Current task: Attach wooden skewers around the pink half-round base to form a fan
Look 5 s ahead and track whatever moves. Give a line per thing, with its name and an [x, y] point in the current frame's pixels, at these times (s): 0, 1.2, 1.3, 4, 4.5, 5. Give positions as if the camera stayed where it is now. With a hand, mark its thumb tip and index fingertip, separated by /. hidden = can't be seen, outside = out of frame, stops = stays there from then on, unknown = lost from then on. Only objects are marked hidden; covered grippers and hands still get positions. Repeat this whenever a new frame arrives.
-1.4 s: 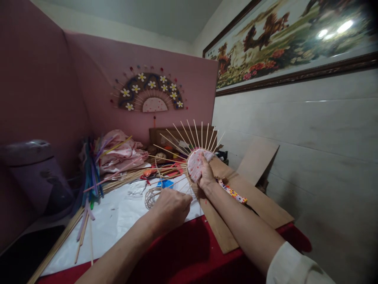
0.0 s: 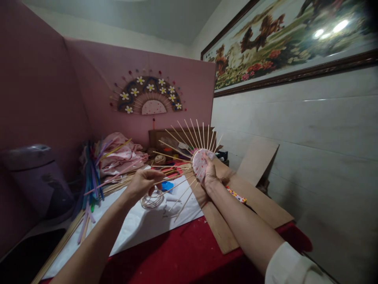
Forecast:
coil of tan twine: [152, 200] [151, 197] hidden [142, 203] [146, 204] [151, 206]
left hand: [165, 178]/[166, 179] [184, 198]/[185, 205] unknown
right hand: [204, 155]/[200, 154] [201, 156]/[198, 156] [202, 156]/[198, 156] [213, 155]/[206, 156] unknown

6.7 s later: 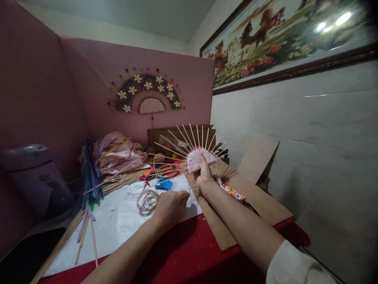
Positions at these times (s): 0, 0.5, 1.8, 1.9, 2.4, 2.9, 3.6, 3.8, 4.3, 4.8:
pink half-round fan base with wooden skewers: [199, 159] [202, 159] [206, 159] [204, 158] [197, 158] [195, 158] [186, 159] [183, 161] [178, 164] [178, 162]
coil of tan twine: [148, 202] [141, 202] [137, 201] [137, 201] [148, 204] [151, 202] [160, 208] [159, 204] [153, 206] [154, 203]
left hand: [185, 198]/[190, 199] [175, 185]/[178, 185] [166, 179]/[166, 180] [173, 184]/[173, 185] [187, 198]/[193, 200] [187, 197]/[194, 197] [169, 173]/[167, 177] [164, 170]/[162, 177] [159, 169]/[154, 177] [157, 169]/[153, 177]
right hand: [199, 153]/[198, 155] [204, 153]/[201, 154] [208, 152]/[205, 154] [208, 151]/[204, 153] [204, 151]/[197, 155] [201, 150]/[193, 155] [187, 156]/[184, 157] [186, 157]/[180, 160] [181, 161]/[176, 162] [177, 165]/[174, 164]

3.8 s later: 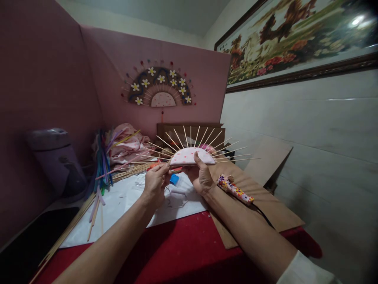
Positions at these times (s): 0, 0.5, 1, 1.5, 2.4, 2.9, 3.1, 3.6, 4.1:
pink half-round fan base with wooden skewers: [192, 156] [187, 158] [187, 156] [187, 155] [189, 157] [189, 159] [189, 162] [191, 165] [191, 165]
left hand: [173, 163]/[170, 169] [168, 161]/[163, 169] [166, 162]/[161, 168] [168, 163]/[163, 168] [171, 161]/[165, 169] [174, 163]/[172, 166] stops
right hand: [196, 152]/[189, 154] [190, 156]/[185, 157] [186, 159]/[183, 158] [189, 158]/[186, 159] [187, 157]/[184, 158] [188, 160]/[187, 158] [187, 162]/[186, 160] [187, 164]/[188, 163] [187, 164]/[190, 164]

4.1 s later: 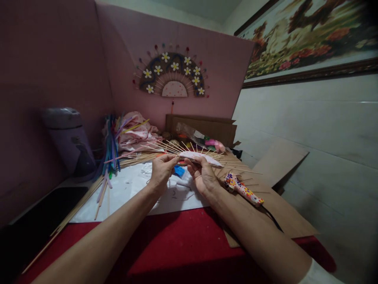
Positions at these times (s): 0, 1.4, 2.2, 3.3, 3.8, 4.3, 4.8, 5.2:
pink half-round fan base with wooden skewers: [200, 158] [203, 150] [206, 152] [198, 153] [202, 152] [208, 152] [203, 151] [195, 153]
coil of tan twine: [167, 185] [149, 185] [150, 184] [159, 184] [155, 179] [137, 177] [136, 173] [122, 176]
left hand: [183, 156]/[181, 159] [182, 157]/[183, 156] [185, 159]/[186, 157] [180, 161]/[181, 160] [171, 154]/[172, 153] [147, 143]/[149, 142] [148, 144]/[148, 145] [154, 149]/[154, 150]
right hand: [196, 157]/[198, 157] [198, 153]/[197, 151] [196, 152]/[197, 150] [191, 155]/[184, 157] [194, 153]/[189, 155] [199, 152]/[195, 152] [194, 153]/[192, 154] [190, 158]/[184, 159]

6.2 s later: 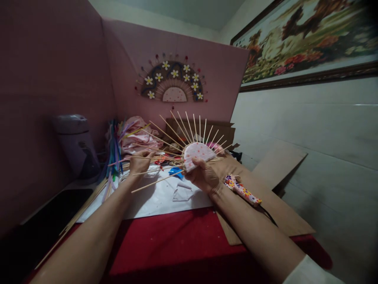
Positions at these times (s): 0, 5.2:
pink half-round fan base with wooden skewers: [198, 155] [163, 173]
left hand: [155, 152]/[155, 155] [171, 159]/[172, 157]

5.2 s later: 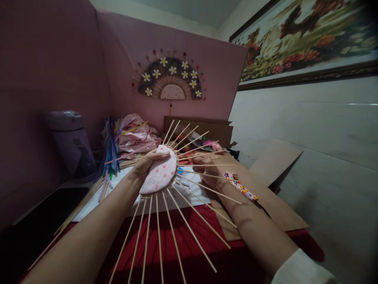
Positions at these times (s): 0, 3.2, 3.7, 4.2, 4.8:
pink half-round fan base with wooden skewers: [161, 170] [160, 174] [157, 172] [150, 166] [147, 166]
coil of tan twine: hidden hidden hidden [180, 187] [188, 187]
left hand: [169, 157]/[170, 155] [169, 159]/[170, 154] [167, 157]/[167, 153] [158, 153]/[158, 150] [156, 152]/[156, 149]

